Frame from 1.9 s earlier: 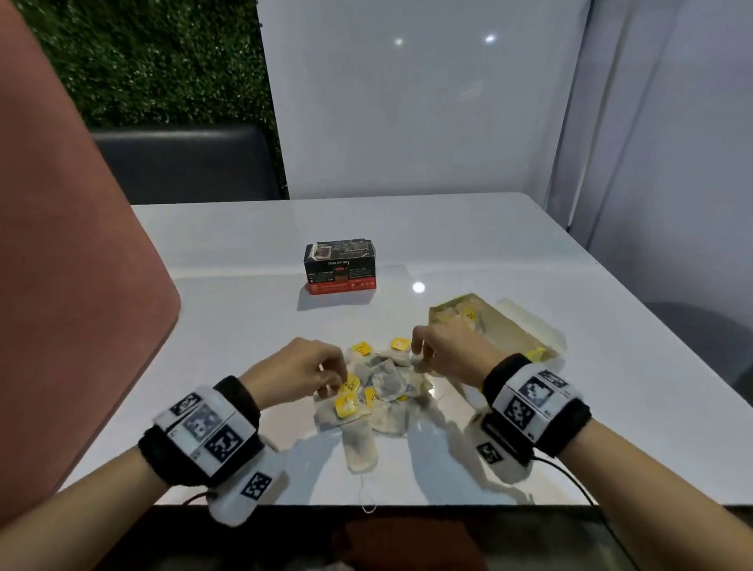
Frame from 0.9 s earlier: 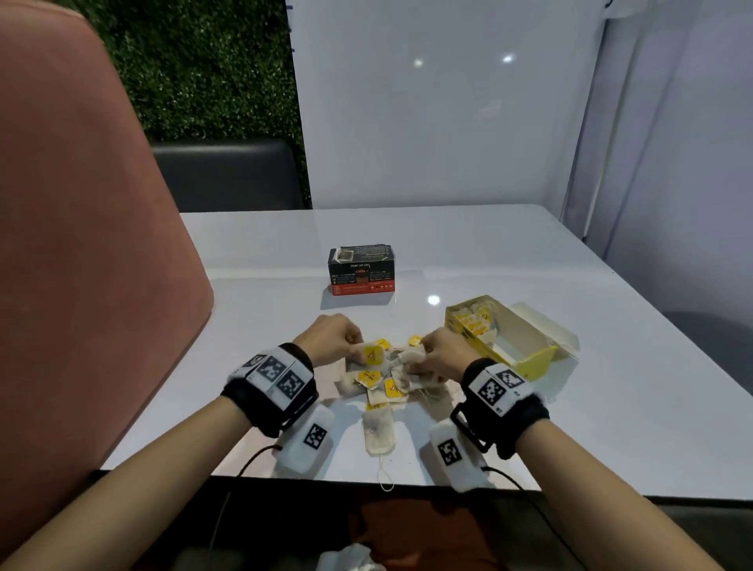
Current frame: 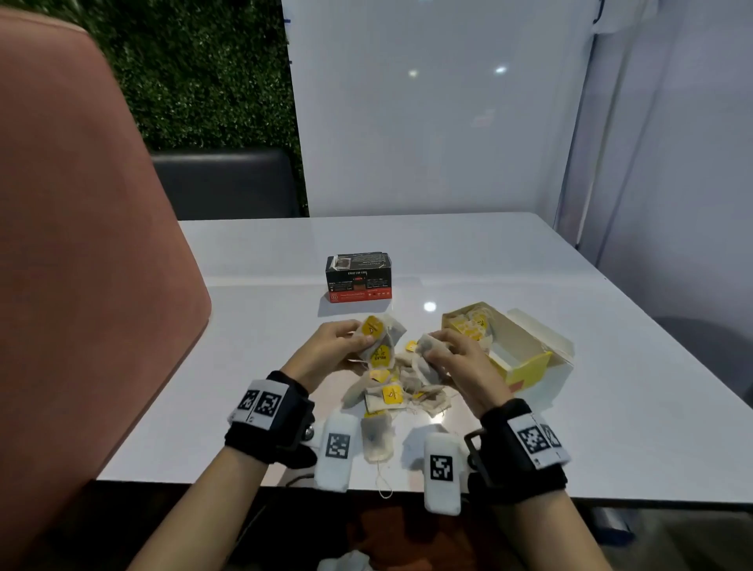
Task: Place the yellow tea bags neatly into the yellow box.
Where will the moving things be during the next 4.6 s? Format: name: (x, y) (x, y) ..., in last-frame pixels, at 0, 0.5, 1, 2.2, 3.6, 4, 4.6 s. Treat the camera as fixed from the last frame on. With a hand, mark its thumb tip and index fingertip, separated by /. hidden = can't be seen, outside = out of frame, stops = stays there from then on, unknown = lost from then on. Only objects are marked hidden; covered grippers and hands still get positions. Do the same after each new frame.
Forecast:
stack of yellow-tagged tea bags: (380, 337) (395, 332) (394, 330) (384, 345) (344, 356) (363, 359) (381, 365)
left hand: (374, 337)/(379, 337) (391, 328)/(396, 326) (388, 332)/(394, 322) (390, 330)/(404, 340) (355, 345)/(364, 343) (360, 316)/(391, 347) (390, 348)/(405, 346)
right hand: (426, 353)/(419, 345) (396, 357)/(406, 356) (410, 329)/(420, 334) (382, 318)/(382, 312) (403, 368)/(393, 363) (404, 319)/(402, 311) (392, 338)/(393, 320)

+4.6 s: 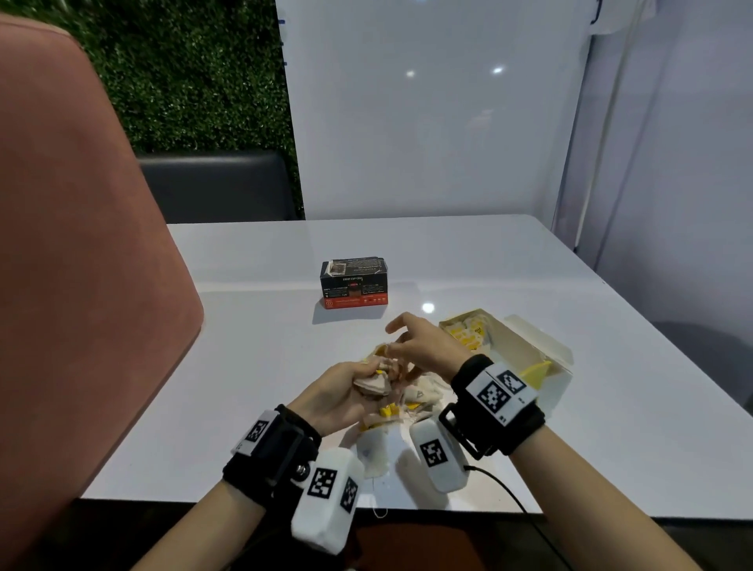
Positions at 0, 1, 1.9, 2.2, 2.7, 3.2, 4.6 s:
stack of yellow-tagged tea bags: (375, 378) (347, 388) (385, 408) (388, 403) (395, 404) (400, 403) (402, 398)
left hand: (384, 360)/(400, 358) (378, 385)/(380, 388) (393, 373)/(416, 384) (378, 349)/(422, 374) (377, 346)/(420, 377) (384, 340)/(421, 372) (393, 349)/(428, 365)
right hand: (386, 350)/(389, 330) (425, 374)/(427, 361) (404, 372)/(405, 363) (395, 385)/(389, 376) (400, 386)/(391, 375) (405, 392)/(394, 381) (407, 388)/(392, 356)

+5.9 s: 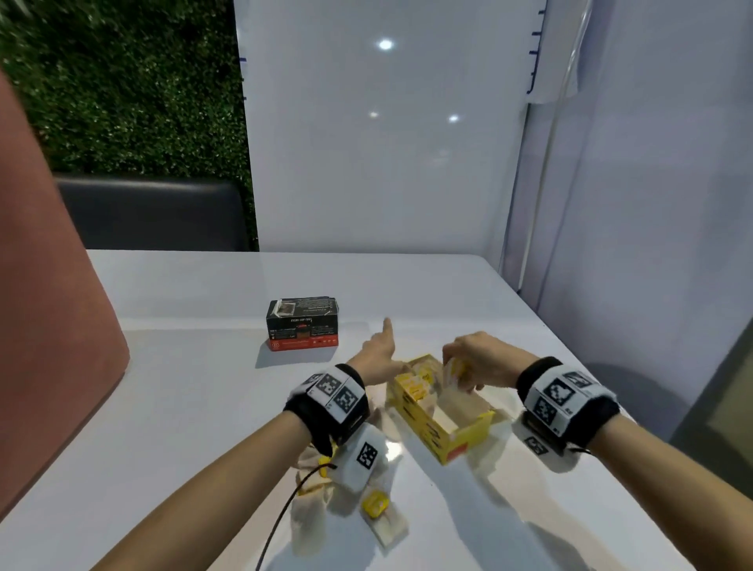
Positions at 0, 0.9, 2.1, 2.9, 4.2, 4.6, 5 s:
open yellow tea box: (442, 409) (450, 419) (441, 413) (430, 416) (424, 447) stops
stack of yellow-tagged tea bags: (459, 373) (438, 391) (446, 400) stops
stack of yellow-tagged tea bags: hidden hidden hidden hidden hidden (292, 447) (309, 455)
tea bag with loose string: (306, 533) (306, 533) (306, 533) (306, 533) (259, 437) hidden hidden
tea bag with yellow tag: (384, 517) (384, 517) (384, 517) (384, 517) hidden (336, 478) (330, 447)
left hand: (412, 368)/(388, 316) (435, 399)/(409, 358) (365, 379)/(368, 355) (268, 508)/(276, 495) (272, 438)/(265, 442) (276, 446)/(274, 431) (305, 456)/(312, 465)
right hand: (464, 378)/(446, 372) (439, 394)/(429, 388) (467, 403)/(458, 406) (454, 409)/(447, 415) (327, 468)/(325, 455) (337, 452)/(337, 442) (325, 455)/(315, 439)

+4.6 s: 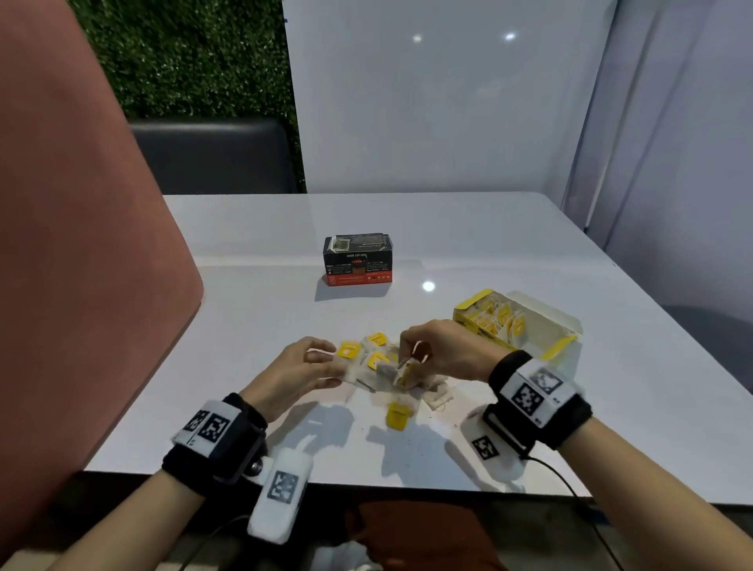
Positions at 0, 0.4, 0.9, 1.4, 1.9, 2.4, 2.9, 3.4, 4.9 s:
stack of yellow-tagged tea bags: (359, 367) (378, 373) (388, 377) (391, 370) (390, 376) (391, 368) (385, 377) (380, 324) (380, 412)
tea bag with yellow tag: (402, 394) (400, 365) (383, 350) hidden hidden hidden hidden hidden hidden
left hand: (344, 366)/(341, 353) (372, 375)/(379, 383) (388, 386)/(405, 384) (390, 391)/(411, 377) (385, 391)/(411, 375) (373, 388)/(402, 372) (388, 368)/(410, 376) (383, 322)/(401, 332) (370, 417)/(395, 405)
right hand: (402, 373)/(402, 364) (394, 372)/(385, 358) (380, 352)/(377, 341) (386, 359)/(391, 331) (378, 359)/(400, 331) (386, 357)/(406, 318) (376, 367)/(384, 338) (380, 364)/(385, 348) (394, 412)/(381, 406)

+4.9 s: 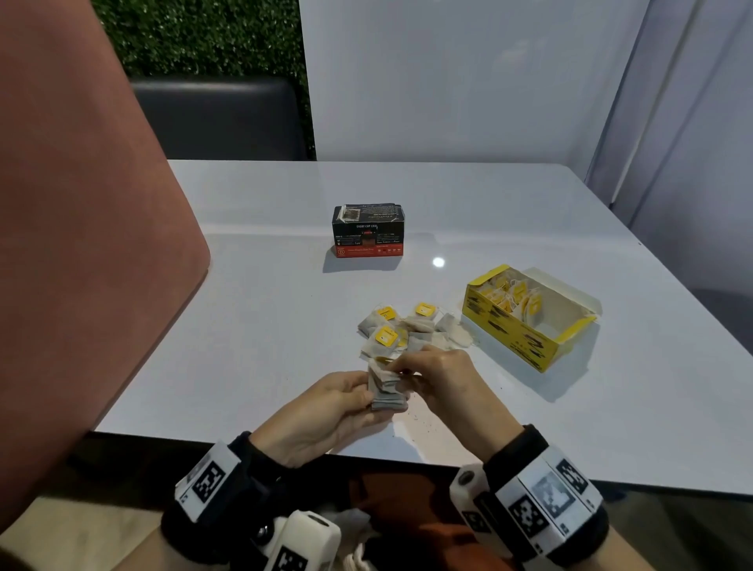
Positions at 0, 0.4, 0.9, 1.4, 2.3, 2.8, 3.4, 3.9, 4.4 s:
stack of yellow-tagged tea bags: (387, 386) (387, 382) (368, 379) (461, 325) (525, 309) (535, 314) stops
bunch of yellow-tagged tea bags: (382, 333) (382, 333) (382, 333) (382, 333) (382, 333) (382, 333) (396, 337) (397, 303) (386, 316)
left hand: (377, 390)/(403, 379) (377, 384)/(401, 381) (375, 381)/(389, 378) (444, 323)/(438, 290) (484, 286)/(480, 283) (430, 284)/(443, 264) (386, 349)/(384, 310) (398, 306)/(389, 298) (395, 319)/(377, 278)
right hand: (401, 387)/(388, 379) (396, 385)/(385, 378) (401, 351)/(394, 331) (454, 341)/(455, 319) (537, 319)/(516, 308) (542, 311)/(522, 305) (421, 343)/(419, 321) (441, 300)/(444, 295) (450, 298)/(445, 293)

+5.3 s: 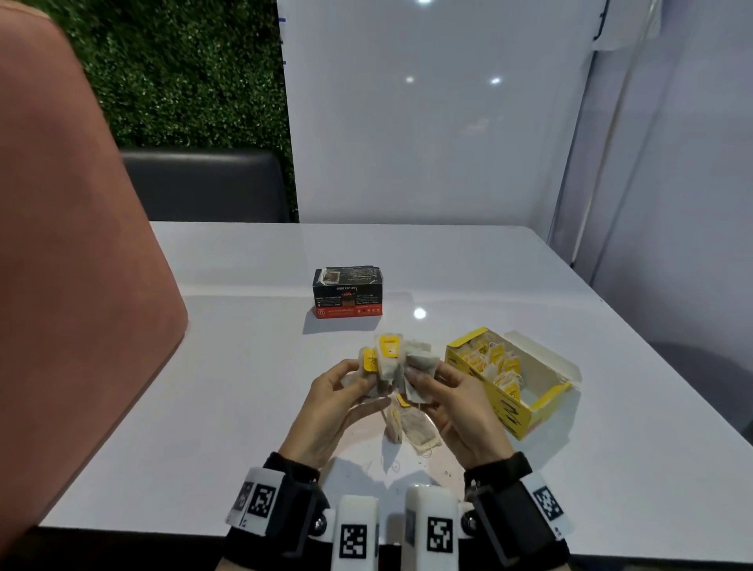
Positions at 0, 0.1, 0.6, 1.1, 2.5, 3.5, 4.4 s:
bunch of yellow-tagged tea bags: (392, 363) (388, 367) (392, 369) (396, 375) (408, 373) (404, 387) (413, 392)
left hand: (374, 373)/(384, 365) (375, 374)/(385, 368) (372, 366)/(393, 361) (368, 391)/(375, 385) (393, 382)/(409, 377) (386, 396)/(412, 383) (394, 385)/(416, 388)

